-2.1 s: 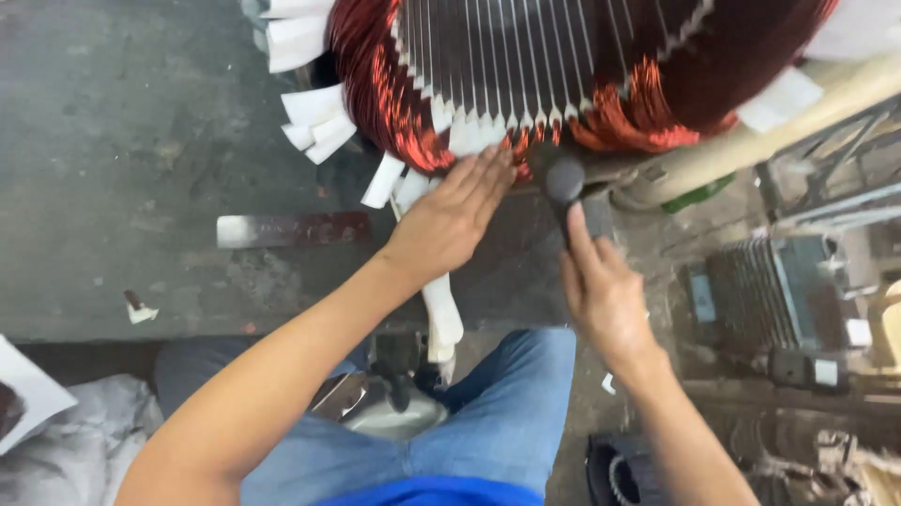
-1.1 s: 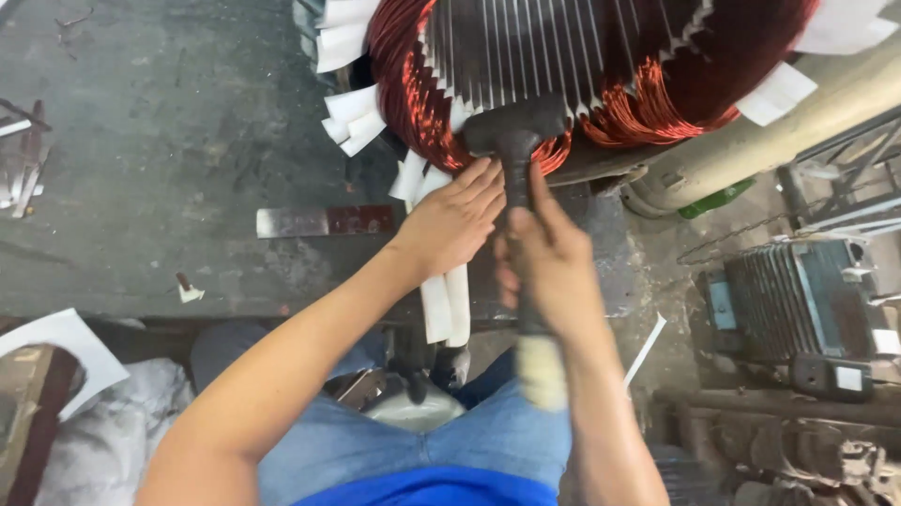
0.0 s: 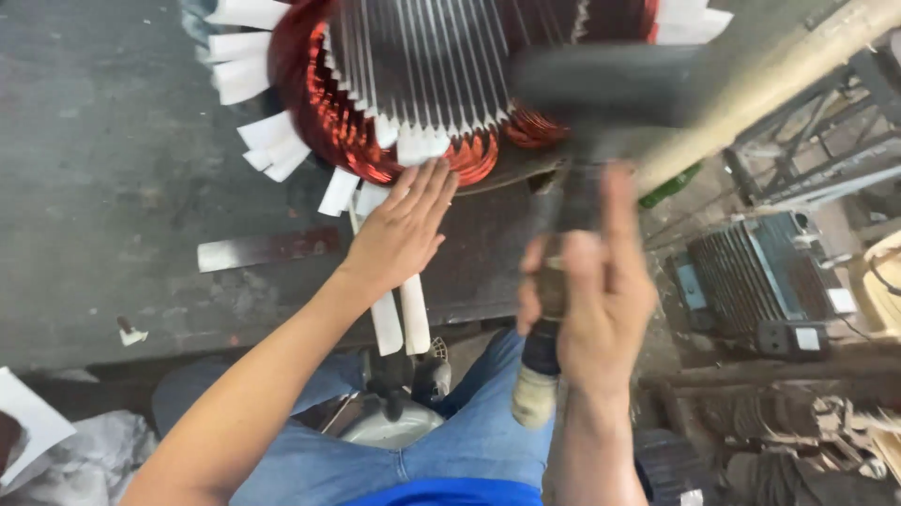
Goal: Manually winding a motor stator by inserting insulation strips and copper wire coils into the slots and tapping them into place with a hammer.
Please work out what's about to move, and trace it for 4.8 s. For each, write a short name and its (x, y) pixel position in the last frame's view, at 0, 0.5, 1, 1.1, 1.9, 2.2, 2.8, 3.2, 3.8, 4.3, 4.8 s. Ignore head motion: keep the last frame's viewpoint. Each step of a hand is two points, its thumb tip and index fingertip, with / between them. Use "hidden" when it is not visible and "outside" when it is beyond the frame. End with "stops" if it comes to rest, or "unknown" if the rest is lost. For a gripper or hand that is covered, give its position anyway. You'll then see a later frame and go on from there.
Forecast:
black mallet with taped handle: (574, 218) (434, 213) (468, 234) (475, 232) (612, 259) (496, 257) (522, 235) (531, 252) (527, 243) stops
left hand: (439, 239)/(455, 178) (454, 238)/(465, 192) (475, 249)/(471, 208) (473, 252)/(455, 217) (418, 223)/(411, 166) (422, 220)/(412, 163) (433, 232)/(442, 172) (415, 236)/(421, 198) (354, 316)/(340, 298) (147, 304)/(135, 294) outside
right hand: (582, 243)/(616, 168) (435, 230)/(438, 168) (442, 254)/(450, 200) (463, 242)/(459, 190) (541, 274)/(567, 231) (484, 264)/(487, 221) (520, 247)/(519, 206) (525, 261)/(517, 237) (478, 255)/(472, 238) (316, 348)/(287, 338) (14, 345)/outside

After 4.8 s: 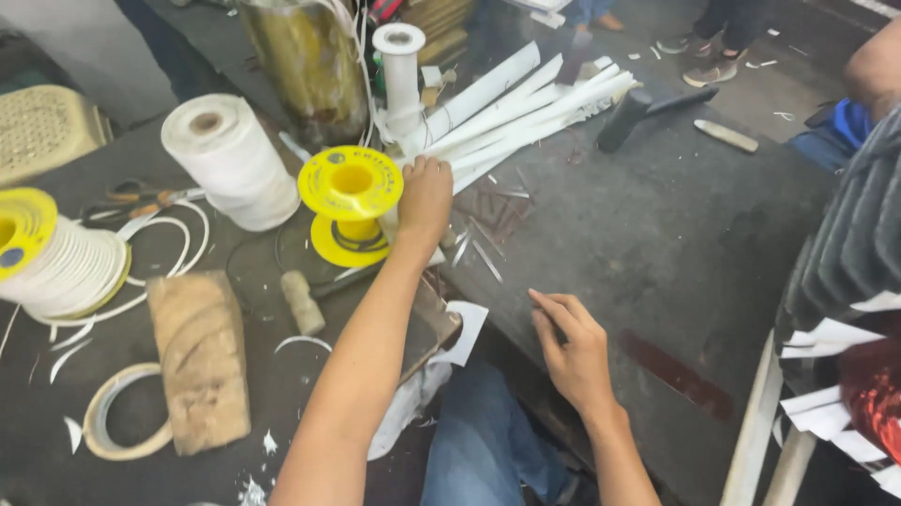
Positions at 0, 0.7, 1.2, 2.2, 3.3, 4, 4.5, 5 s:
white insulation strip: hidden (533, 188) (605, 356) outside outside outside outside outside
left hand: (441, 173)/(445, 172) (508, 213)/(514, 187) (561, 308)/(559, 299) outside outside outside outside outside
right hand: (540, 310)/(532, 292) (528, 263)/(525, 233) (624, 390)/(629, 362) outside outside outside outside outside

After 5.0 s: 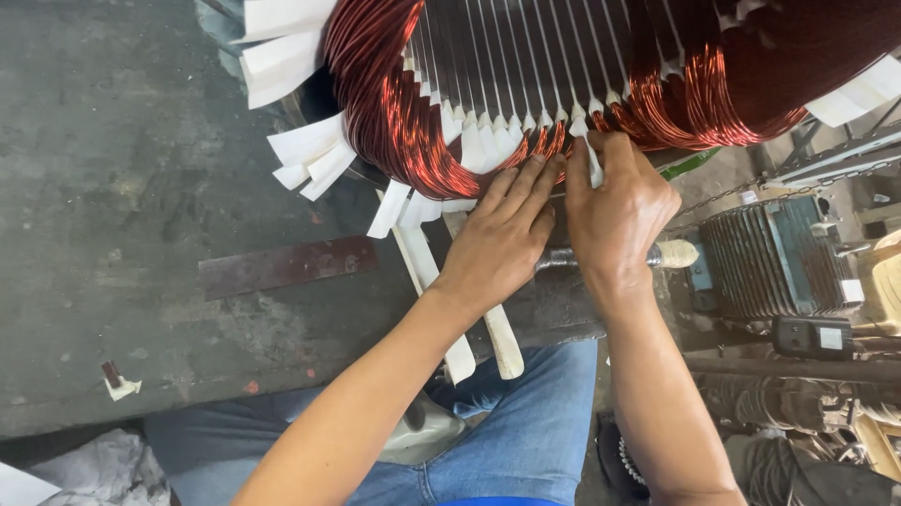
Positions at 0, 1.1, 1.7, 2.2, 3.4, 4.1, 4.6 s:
white insulation strip: (594, 169) (590, 326) (585, 326) (315, 300) outside hidden hidden
left hand: (542, 222)/(551, 204) (546, 218)/(539, 227) (545, 220)/(544, 215) (263, 303)/(313, 273) outside outside outside
right hand: (586, 140)/(595, 139) (573, 157)/(596, 141) (574, 155)/(591, 131) (338, 351)/(344, 301) outside outside outside

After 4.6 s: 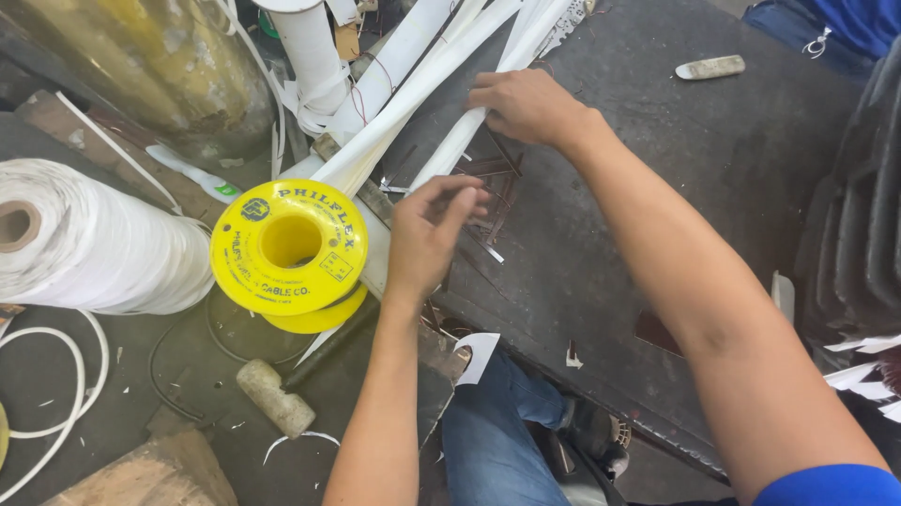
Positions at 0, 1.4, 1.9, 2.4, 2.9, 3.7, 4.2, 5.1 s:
bunch of white insulation strips: (493, 91) (549, 235) stops
white insulation strip: hidden (584, 220) (605, 282) outside outside outside outside outside
left hand: (472, 191)/(482, 187) (530, 224)/(520, 219) (573, 294)/(569, 282) (746, 490)/(741, 454) outside outside outside outside
right hand: (499, 111)/(472, 109) (598, 332)/(597, 302) (646, 389)/(644, 357) outside outside unknown

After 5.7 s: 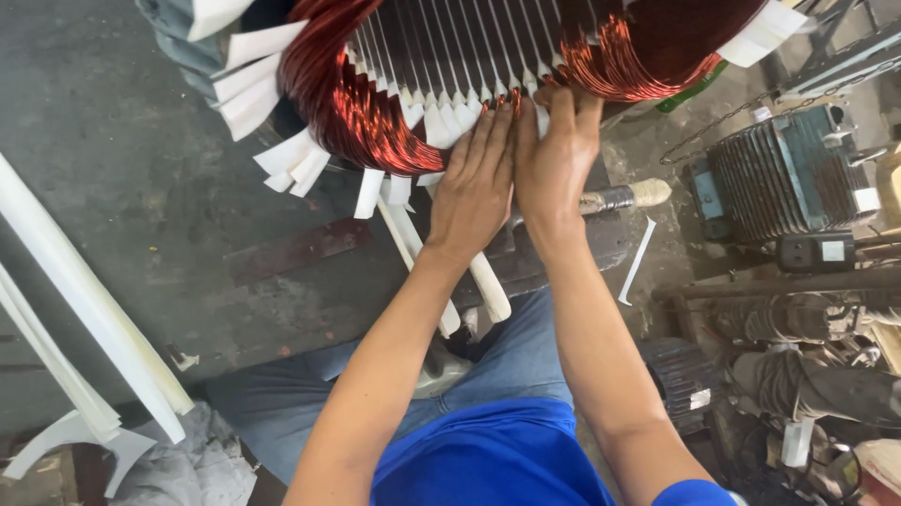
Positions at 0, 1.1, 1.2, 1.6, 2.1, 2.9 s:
right hand: (526, 104)/(543, 103) (539, 116)/(550, 114) (532, 101)/(542, 96) (530, 92)/(539, 91) (525, 108)/(543, 105) (529, 106)/(544, 105)

